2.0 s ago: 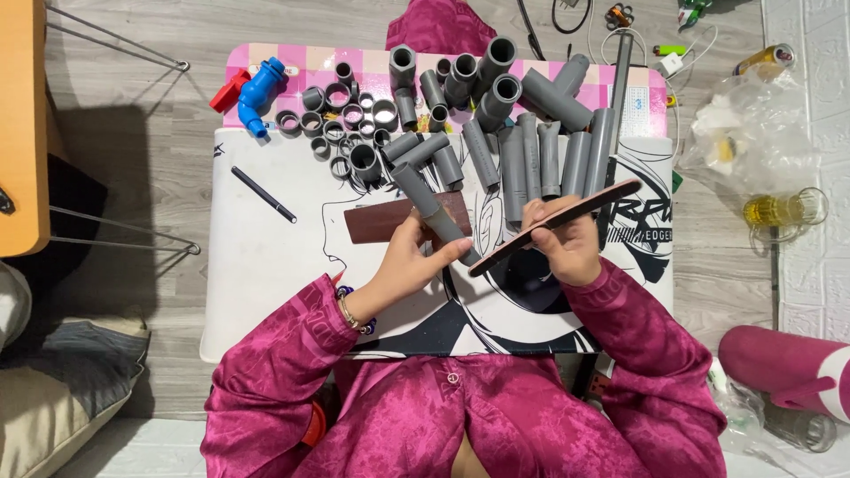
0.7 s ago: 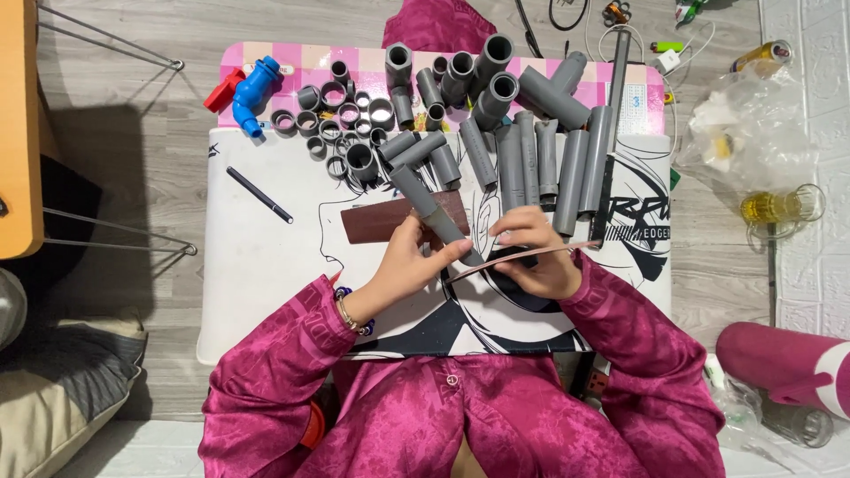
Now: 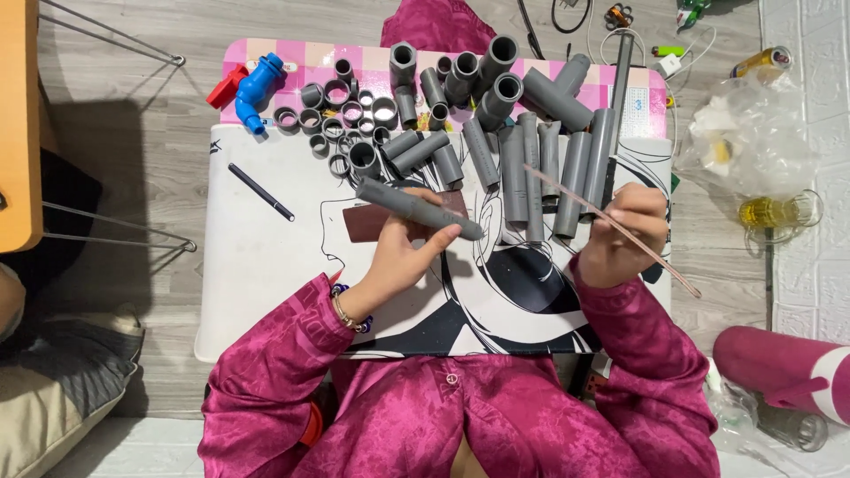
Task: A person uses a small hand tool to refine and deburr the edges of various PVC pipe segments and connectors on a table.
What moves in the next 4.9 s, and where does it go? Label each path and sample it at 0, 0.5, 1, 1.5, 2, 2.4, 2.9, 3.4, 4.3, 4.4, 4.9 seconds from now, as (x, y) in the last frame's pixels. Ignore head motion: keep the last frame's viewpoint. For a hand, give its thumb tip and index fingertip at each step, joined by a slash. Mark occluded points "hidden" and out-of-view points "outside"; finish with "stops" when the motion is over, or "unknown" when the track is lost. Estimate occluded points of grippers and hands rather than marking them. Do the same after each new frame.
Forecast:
gray PVC pipe segment: (418, 210) (415, 200) (432, 213) (432, 215) (431, 215) (442, 218) (444, 222) (448, 211) (345, 131) (336, 131) (277, 132)
long black emery file: (612, 224) (559, 222) (528, 233) (534, 222) (562, 197) (551, 224) (558, 205) (589, 186) (687, 163) (701, 165) (700, 171)
left hand: (458, 226)/(439, 200) (448, 216)/(432, 181) (457, 232)/(445, 205) (459, 237)/(448, 210) (461, 235)/(447, 210) (467, 246)/(455, 216) (472, 251)/(460, 219) (466, 239)/(466, 203) (404, 181)/(378, 150) (397, 177)/(370, 153) (337, 154)/(317, 142)
right hand: (592, 217)/(603, 217) (561, 222)/(553, 216) (539, 233)/(525, 228) (542, 222)/(525, 215) (578, 193)/(559, 192) (551, 230)/(538, 223) (559, 214)/(544, 199) (599, 184)/(578, 179) (709, 159)/(685, 124) (722, 166)/(699, 128) (726, 166)/(706, 136)

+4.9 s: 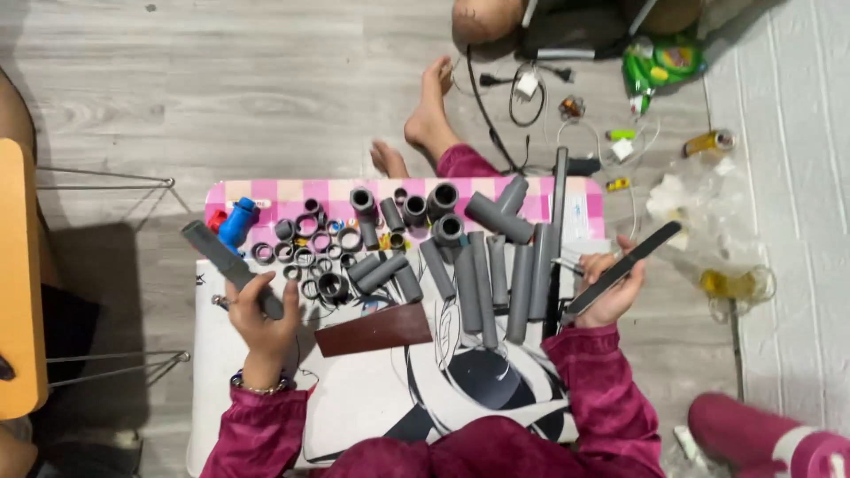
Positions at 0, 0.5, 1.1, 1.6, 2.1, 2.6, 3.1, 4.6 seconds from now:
gray PVC pipe segment: (235, 271) (182, 173) (80, 130) (97, 317) (102, 316) (136, 292) (144, 289) hidden
long black emery file: (622, 268) (624, 251) (637, 255) (622, 252) (620, 251) (621, 250) (603, 255) hidden
left hand: (292, 280)/(273, 274) (264, 197)/(240, 196) (181, 109)/(88, 106) (163, 280)/(130, 287) (166, 289)/(127, 291) (179, 268)/(149, 273) (181, 270)/(158, 277) (70, 51)/(78, 52)
right hand: (643, 264)/(622, 238) (640, 253)/(621, 232) (651, 258)/(637, 236) (627, 247)/(624, 246) (632, 246)/(630, 243) (628, 250)/(631, 233) (600, 242)/(602, 230) (652, 16)/(612, 14)

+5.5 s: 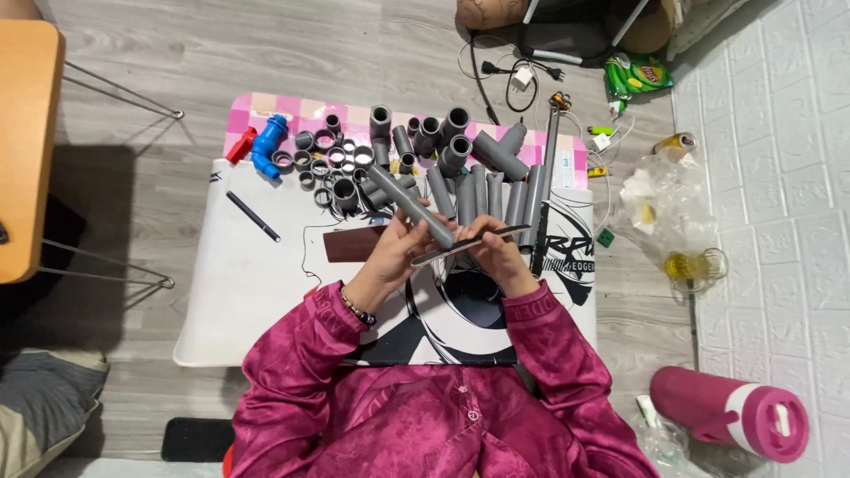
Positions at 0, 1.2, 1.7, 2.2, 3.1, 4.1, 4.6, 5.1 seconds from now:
gray PVC pipe segment: (409, 204) (423, 209) (424, 210) (422, 207) (420, 206) (424, 214) stops
left hand: (423, 220)/(424, 202) (437, 224)/(437, 204) (438, 223)/(439, 202) (435, 221)/(436, 201) (437, 223)/(435, 201) (443, 230)/(436, 209) (442, 235)/(435, 213) (439, 236)/(433, 214)
right hand: (487, 231)/(471, 236) (497, 231)/(482, 237) (497, 233)/(481, 240) (498, 233)/(482, 238) (488, 233)/(474, 233) (485, 252)/(475, 245) (492, 248)/(474, 239) (495, 246)/(476, 240)

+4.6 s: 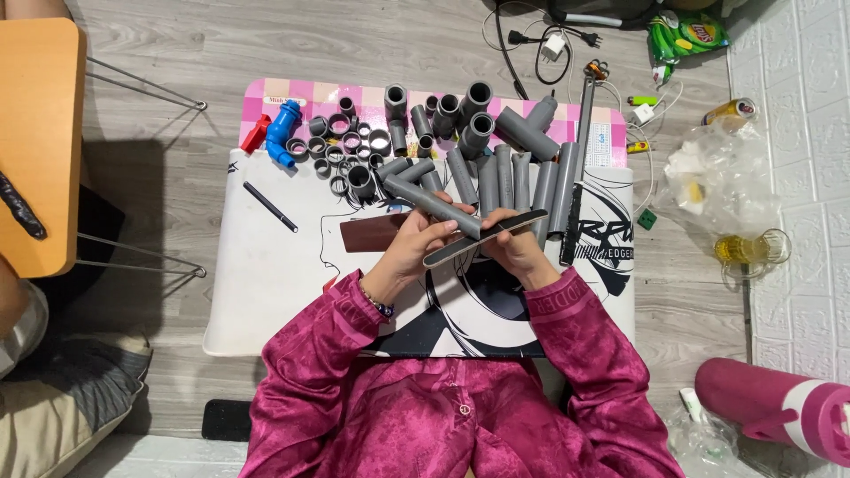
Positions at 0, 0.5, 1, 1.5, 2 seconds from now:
gray PVC pipe segment: (433, 206) (431, 206) (431, 207) (422, 201) (401, 164)
long black emery file: (485, 235) (484, 236) (482, 236) (493, 228) (531, 205)
left hand: (451, 225)/(443, 201) (447, 226)/(441, 202) (450, 226)/(443, 201) (444, 222)/(439, 196) (418, 190)/(429, 161)
right hand: (505, 236)/(486, 227) (508, 234)/(489, 228) (506, 232)/(486, 225) (518, 223)/(493, 220) (571, 202)/(545, 198)

